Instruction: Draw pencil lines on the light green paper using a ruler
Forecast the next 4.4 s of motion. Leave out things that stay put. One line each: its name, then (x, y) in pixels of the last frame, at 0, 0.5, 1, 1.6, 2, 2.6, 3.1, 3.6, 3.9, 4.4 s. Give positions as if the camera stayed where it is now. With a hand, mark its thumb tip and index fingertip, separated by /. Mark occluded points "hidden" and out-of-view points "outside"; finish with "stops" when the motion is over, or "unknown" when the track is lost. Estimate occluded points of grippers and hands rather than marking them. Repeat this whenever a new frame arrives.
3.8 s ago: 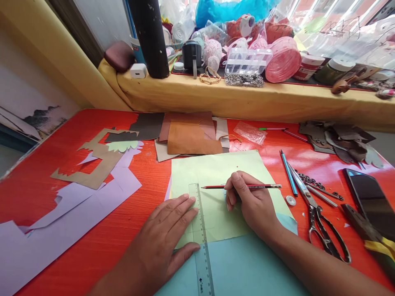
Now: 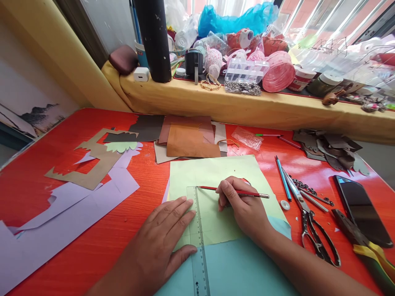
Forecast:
clear plastic ruler: (197, 243) (198, 243) (198, 243) (197, 244) (193, 244) (181, 246) (175, 247) stops
left hand: (191, 240)/(196, 213) (191, 240)/(196, 213) (191, 242)/(196, 210) (191, 241)/(196, 212) (187, 237)/(190, 215) (179, 235)/(183, 208) (172, 237)/(178, 210) stops
right hand: (221, 178)/(219, 197) (220, 179)/(219, 198) (230, 175)/(224, 193) (227, 178)/(221, 195) (224, 178)/(219, 196) (227, 177)/(222, 196) (226, 177)/(221, 196) stops

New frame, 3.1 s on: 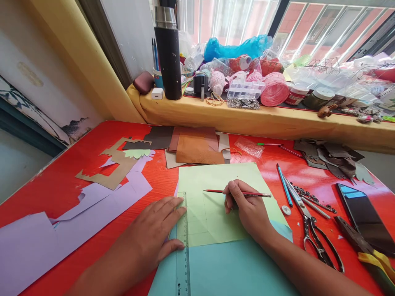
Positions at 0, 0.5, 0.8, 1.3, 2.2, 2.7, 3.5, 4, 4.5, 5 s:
red pencil: (237, 193) (237, 194) (236, 193) (235, 194) (236, 194) (236, 194) (237, 194) (237, 195) (231, 205) (221, 204)
right hand: (228, 180)/(224, 198) (228, 181)/(224, 199) (227, 181)/(224, 198) (226, 181)/(224, 199) (226, 182)/(224, 199) (226, 181)/(224, 199) (229, 181)/(224, 198) (230, 181)/(223, 199) (220, 195)/(214, 209) (211, 200)/(209, 209)

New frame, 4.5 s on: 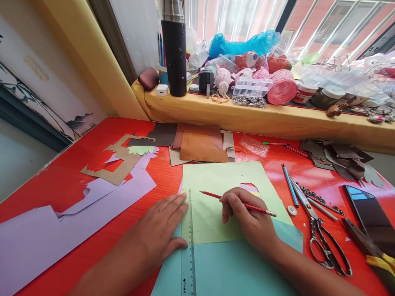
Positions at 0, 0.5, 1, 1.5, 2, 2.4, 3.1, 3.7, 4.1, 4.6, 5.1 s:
red pencil: (238, 203) (227, 202) (222, 202) (222, 202) (222, 203) (222, 203) (222, 203) (222, 203) (222, 203) (224, 203) (232, 197)
clear plastic ruler: (188, 243) (187, 242) (187, 242) (187, 242) (187, 243) (187, 244) (187, 243) (187, 243) (187, 243) (187, 243) (210, 237)
left hand: (184, 234)/(190, 206) (183, 235)/(189, 207) (184, 235)/(189, 206) (183, 233)/(189, 205) (183, 233)/(190, 205) (182, 234)/(189, 206) (184, 235)/(189, 206) (184, 235)/(189, 206) (184, 234)/(188, 206) (184, 233)/(187, 206) (197, 242)/(192, 209)
right hand: (226, 193)/(219, 206) (217, 198)/(214, 207) (215, 197)/(207, 204) (214, 199)/(206, 204) (214, 198)/(207, 204) (213, 199)/(207, 206) (213, 199)/(207, 206) (213, 199)/(207, 206) (213, 200)/(206, 207) (216, 199)/(208, 205) (228, 189)/(216, 195)

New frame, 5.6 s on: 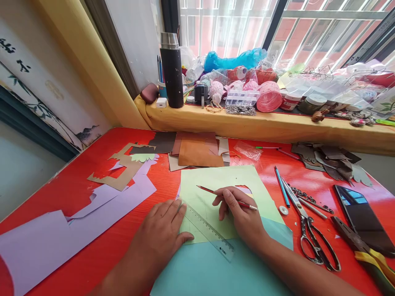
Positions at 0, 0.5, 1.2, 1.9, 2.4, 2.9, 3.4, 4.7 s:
red pencil: (226, 197) (226, 197) (226, 197) (225, 195) (218, 189) (214, 174) (218, 175) (217, 176)
clear plastic ruler: (206, 229) (196, 216) (188, 206) (192, 199) stops
left hand: (192, 228)/(185, 206) (181, 214)/(174, 202) (199, 230)/(193, 207) (199, 228)/(195, 204) stops
right hand: (223, 188)/(213, 196) (223, 188)/(214, 196) (222, 188)/(214, 196) (222, 184)/(214, 194) (216, 179)/(208, 191) (211, 165)/(206, 174) (213, 165)/(209, 178) (210, 167)/(208, 179)

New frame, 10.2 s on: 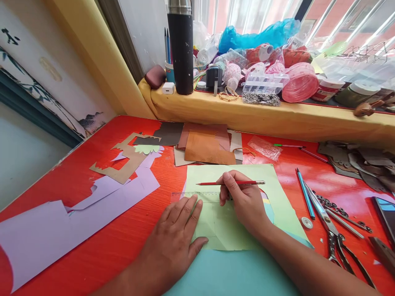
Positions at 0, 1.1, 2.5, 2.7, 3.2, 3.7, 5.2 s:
red pencil: (231, 183) (226, 187) (232, 185) (235, 184) (236, 186) (237, 187) (246, 184)
clear plastic ruler: (200, 197) (199, 198) (200, 198) (199, 198) (199, 199) (200, 199) (216, 226)
left hand: (204, 232)/(202, 203) (204, 231)/(202, 203) (204, 232)/(202, 203) (204, 232)/(202, 203) (202, 230)/(202, 204) (203, 230)/(202, 204) (202, 245)/(210, 232)
right hand: (223, 171)/(218, 187) (217, 175)/(217, 193) (220, 171)/(222, 192) (222, 170)/(226, 191) (223, 172)/(229, 195) (222, 172)/(229, 194) (246, 163)/(240, 182)

